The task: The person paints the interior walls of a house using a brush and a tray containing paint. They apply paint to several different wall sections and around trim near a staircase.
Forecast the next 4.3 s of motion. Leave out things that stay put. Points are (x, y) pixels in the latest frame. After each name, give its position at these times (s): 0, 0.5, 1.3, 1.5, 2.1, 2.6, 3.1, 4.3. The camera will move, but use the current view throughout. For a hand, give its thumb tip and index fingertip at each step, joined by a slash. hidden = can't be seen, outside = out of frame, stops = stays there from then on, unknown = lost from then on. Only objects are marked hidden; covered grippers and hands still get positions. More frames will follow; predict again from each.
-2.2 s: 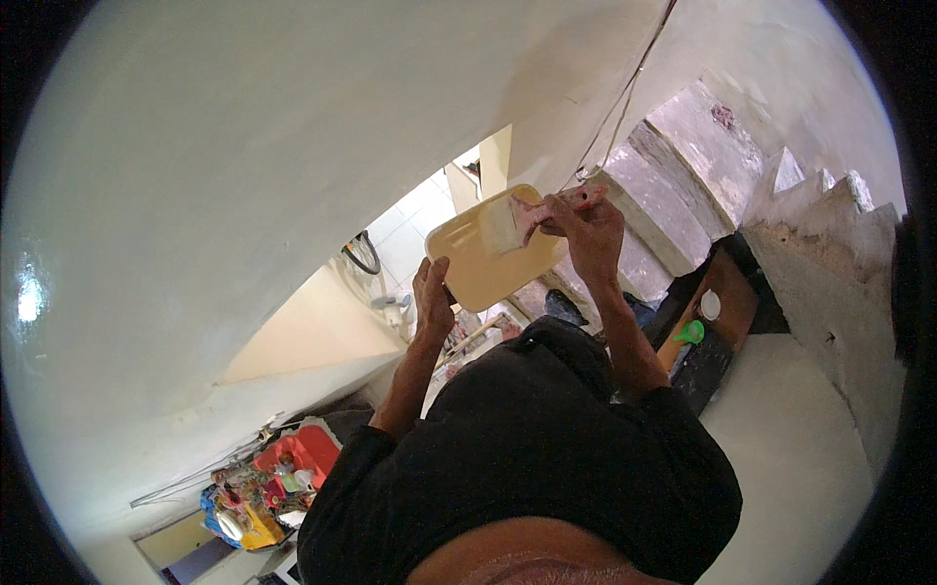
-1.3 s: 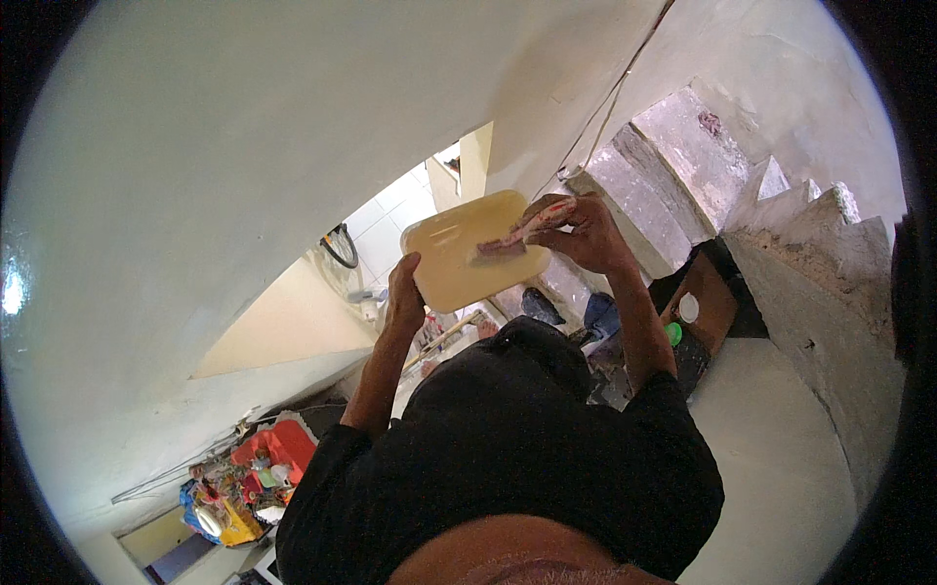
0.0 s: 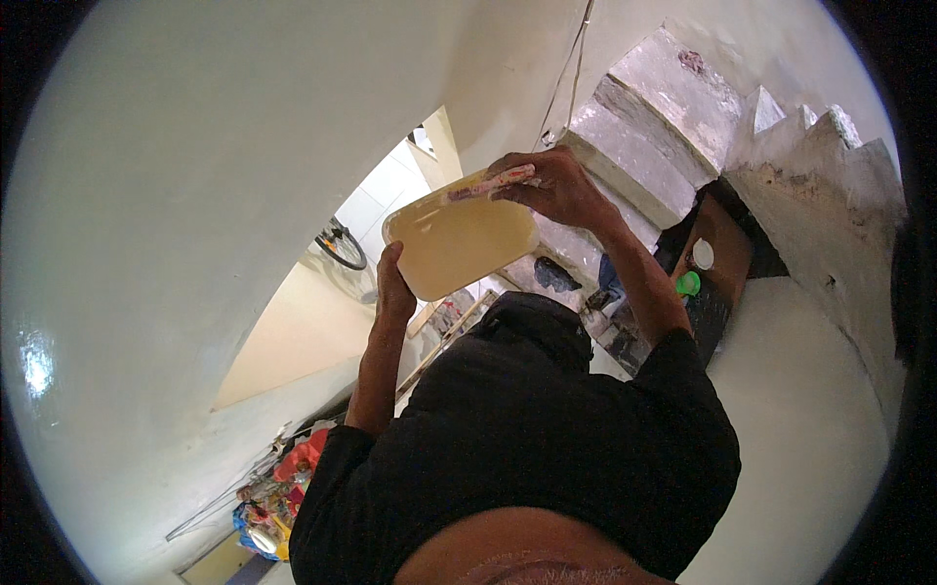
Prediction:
rectangular plastic paint tray: (460, 235) (455, 230) (419, 241) (412, 249) (423, 242) (430, 234) (426, 234) (446, 238)
paintbrush with stained red handle: (485, 186) (508, 210) outside outside outside outside outside (506, 36)
left hand: (393, 242)/(418, 233) (393, 240)/(417, 229) (359, 257)/(380, 243) (356, 267)/(377, 251) (367, 256)/(388, 239) (376, 246)/(394, 232) (370, 248)/(390, 232) (392, 262)/(417, 260)
right hand: (498, 192)/(494, 178) (518, 213)/(515, 196) outside outside outside outside outside (534, 42)/(526, 36)

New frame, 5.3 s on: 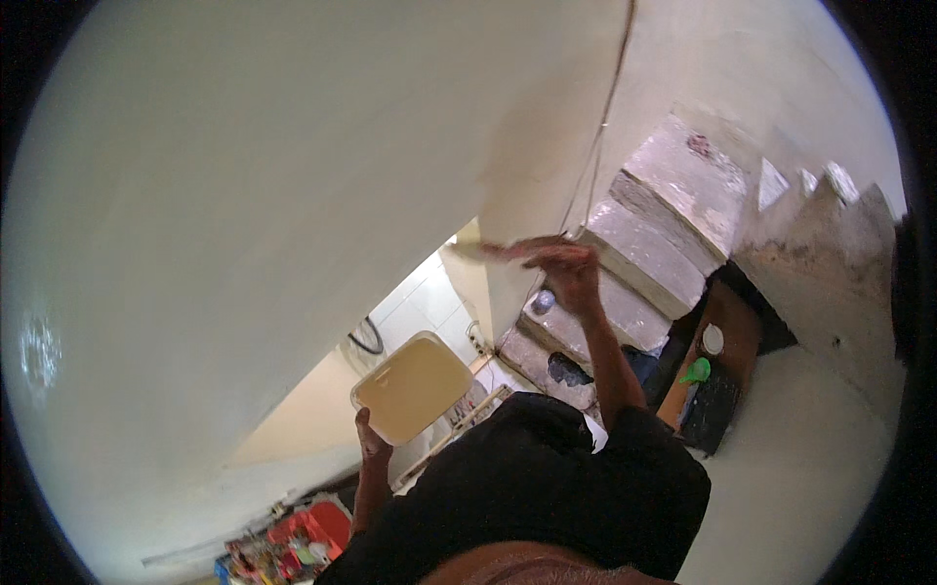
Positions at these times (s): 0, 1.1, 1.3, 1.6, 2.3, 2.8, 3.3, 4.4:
rectangular plastic paint tray: (413, 388) (477, 329) (473, 333) (468, 333) (471, 332) (476, 342) (468, 335) (482, 327)
paintbrush with stained red handle: (509, 252) (457, 350) (461, 352) (485, 318) (489, 371) (486, 312) (513, 330) (537, 276)
left hand: (359, 406)/(383, 394) (420, 345)/(436, 332) (418, 347)/(436, 335) (420, 347)/(435, 334) (416, 344)/(435, 336) (416, 348)/(438, 340) (410, 345)/(431, 335) (425, 330)/(445, 323)
right hand: (530, 264)/(524, 260) (476, 364)/(457, 349) (476, 359)/(464, 342) (490, 312)/(495, 309) (502, 377)/(490, 365) (497, 325)/(491, 306) (519, 338)/(511, 320) (546, 288)/(539, 270)

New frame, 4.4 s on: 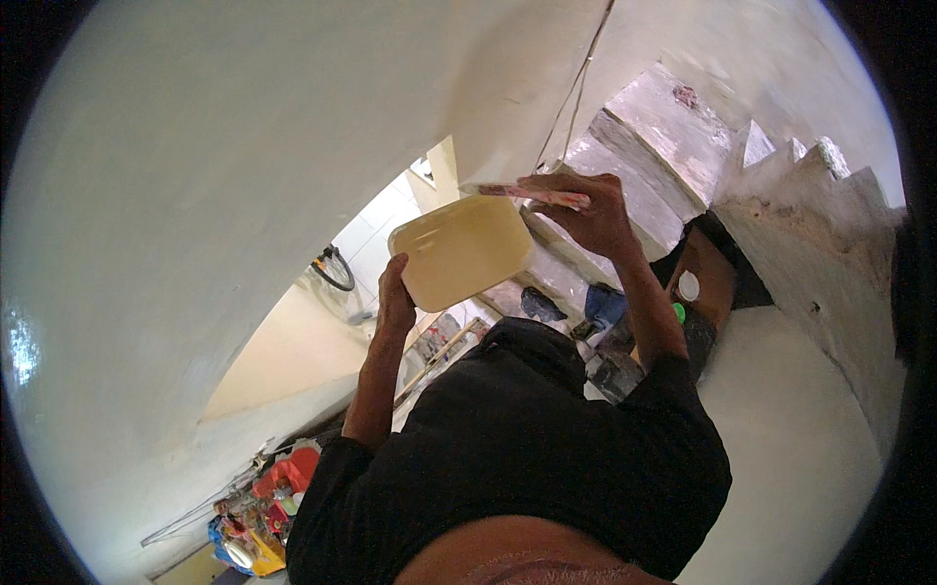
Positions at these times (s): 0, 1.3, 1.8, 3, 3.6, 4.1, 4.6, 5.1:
rectangular plastic paint tray: (460, 252) (456, 253) (432, 268) (432, 266) (430, 271) (424, 276) (416, 276) (388, 321)
paintbrush with stained red handle: (524, 193) (607, 79) outside (524, 44) (598, 0) outside outside (463, 164)
left hand: (399, 254)/(421, 248) (396, 259)/(418, 250) (375, 275)/(393, 262) (378, 271)/(397, 259) (379, 279)/(394, 266) (375, 286)/(392, 270) (365, 295)/(383, 278) (335, 345)/(355, 332)
right hand: (533, 207)/(526, 187) (630, 87)/(625, 83) outside (545, 45)/(542, 41) (607, 10)/(606, 9) (611, 6)/(601, 4) (565, 1)/outside (487, 174)/(479, 171)

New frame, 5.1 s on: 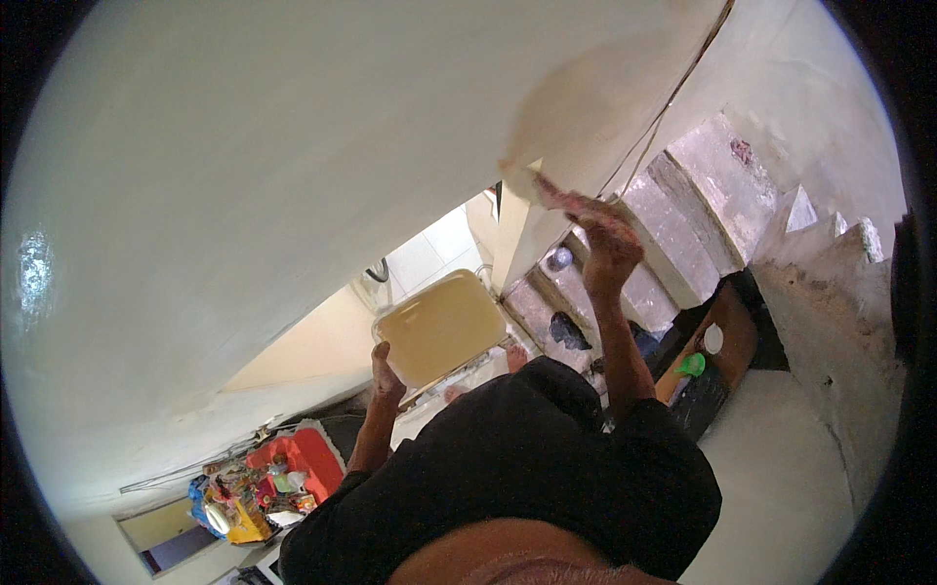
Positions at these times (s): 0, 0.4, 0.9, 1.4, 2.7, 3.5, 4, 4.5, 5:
rectangular plastic paint tray: (441, 329) (381, 358) (432, 320) (495, 289) (486, 281) (503, 286) (505, 278) (523, 285) (520, 280)
paintbrush with stained red handle: (564, 200) (469, 233) (559, 234) (548, 270) (487, 305) (557, 270) (550, 307) (581, 264) (594, 280)
left hand: (384, 342)/(404, 332) (330, 373)/(354, 356) (374, 333)/(399, 327) (436, 293)/(455, 287) (432, 288)/(456, 275) (445, 281)/(467, 277) (449, 275)/(470, 270) (466, 275)/(485, 273) (463, 270)/(484, 268)
right hand: (585, 215)/(577, 211) (494, 241)/(486, 238) (591, 240)/(583, 231) (561, 263)/(560, 261) (500, 316)/(482, 305) (560, 288)/(550, 257) (560, 316)/(558, 301) (589, 276)/(590, 259) (603, 286)/(601, 274)

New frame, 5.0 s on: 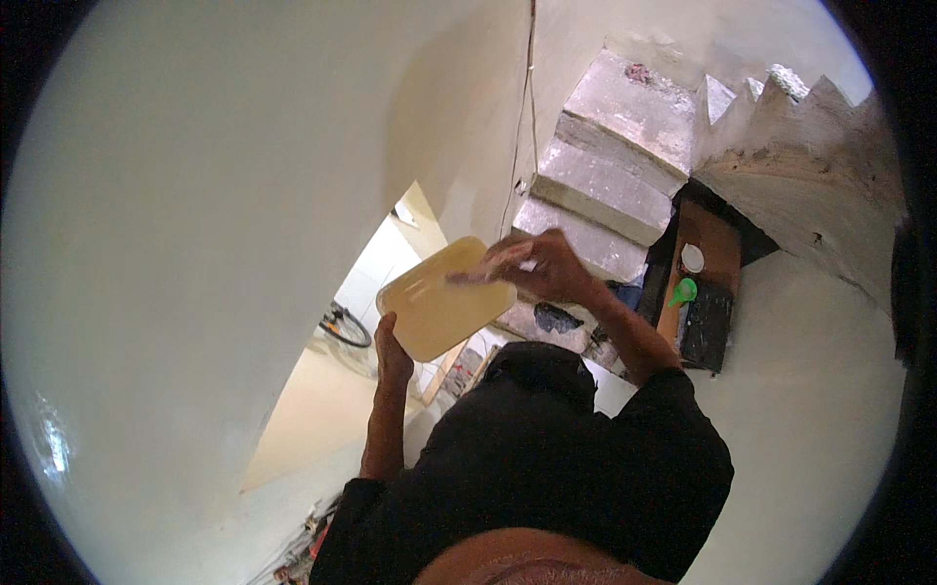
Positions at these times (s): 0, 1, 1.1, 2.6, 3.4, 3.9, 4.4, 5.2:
rectangular plastic paint tray: (445, 298) (446, 281) (442, 284) (422, 288) (426, 283) (428, 295) (416, 300) (420, 301)
paintbrush with stained red handle: (485, 271) (562, 28) (567, 13) (465, 9) (476, 18) outside (449, 91) (391, 310)
left hand: (388, 313)/(411, 302) (393, 295)/(408, 282) (390, 298)/(406, 284) (372, 301)/(388, 289) (375, 297)/(393, 285) (392, 316)/(401, 305) (370, 317)/(384, 304) (368, 321)/(384, 307)
right hand: (495, 272)/(490, 262) (585, 34)/(581, 33) (586, 18)/(582, 17) (485, 11)/(484, 5) (488, 20)/(489, 15) outside (464, 98)/(460, 94) (420, 322)/(402, 316)

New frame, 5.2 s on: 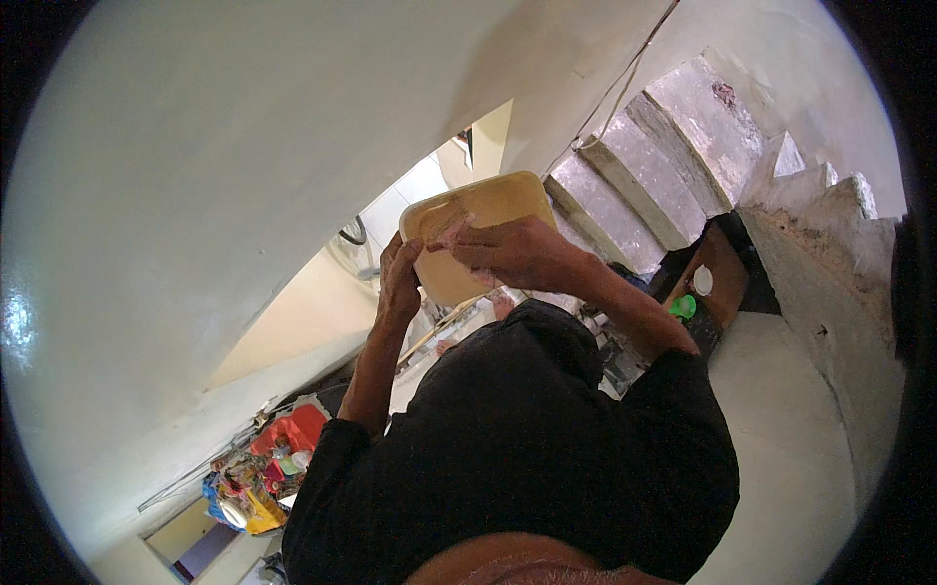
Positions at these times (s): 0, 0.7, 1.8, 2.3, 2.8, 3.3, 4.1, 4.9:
rectangular plastic paint tray: (477, 234) (470, 231) (488, 237) (497, 231) (504, 248) (503, 234) (495, 242) (512, 231)
paintbrush with stained red handle: (452, 238) (482, 233) (549, 208) (561, 278) (558, 212) (565, 279) (584, 198) (590, 229)
left hand: (412, 239)/(430, 225) (409, 245)/(426, 226) (415, 239)/(439, 232) (429, 234)/(449, 228) (434, 243)/(454, 236) (436, 234)/(457, 229) (429, 237)/(451, 231) (445, 227)/(464, 221)
right hand: (482, 264)/(465, 250) (508, 263)/(496, 246) (562, 226)/(559, 198) (577, 288)/(569, 266) (573, 225)/(566, 201) (581, 287)/(571, 267) (596, 218)/(592, 195) (599, 237)/(596, 220)

